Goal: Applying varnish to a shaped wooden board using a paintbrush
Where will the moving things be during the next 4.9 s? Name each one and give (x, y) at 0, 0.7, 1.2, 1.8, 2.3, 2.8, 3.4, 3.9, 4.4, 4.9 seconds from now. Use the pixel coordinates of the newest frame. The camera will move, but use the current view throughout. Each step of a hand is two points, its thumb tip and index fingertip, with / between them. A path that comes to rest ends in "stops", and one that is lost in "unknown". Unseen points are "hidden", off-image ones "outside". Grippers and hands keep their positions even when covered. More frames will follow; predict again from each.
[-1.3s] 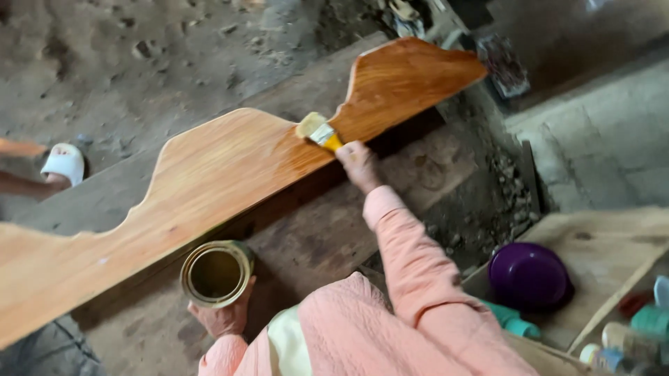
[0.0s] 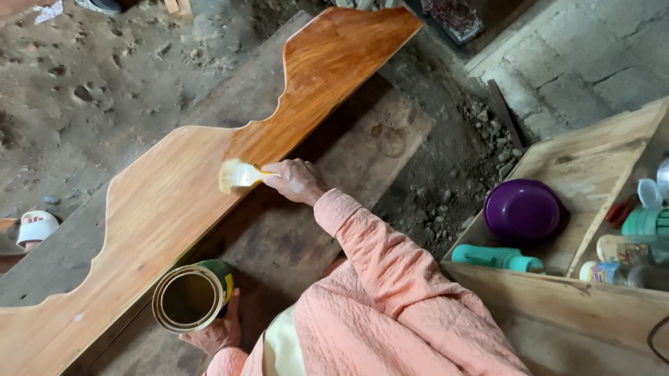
yellow-handled paintbrush: (247, 174) (256, 179) (277, 157) (246, 152) (240, 159) (241, 160) (228, 154) (262, 150) (220, 180) (307, 113)
open metal varnish can: (192, 297) (196, 292) stops
left hand: (238, 294)/(194, 290) (238, 292)/(206, 291) (239, 290)/(194, 290) (238, 294)/(187, 295) (239, 293)/(183, 297) stops
right hand: (264, 178)/(261, 170) (269, 179)/(275, 179) (292, 160)/(294, 155) (264, 152)/(269, 149) (259, 159)/(262, 150) (260, 161)/(264, 154) (249, 158)/(252, 150) (278, 147)/(284, 141) (237, 172)/(251, 175) (319, 116)/(326, 116)

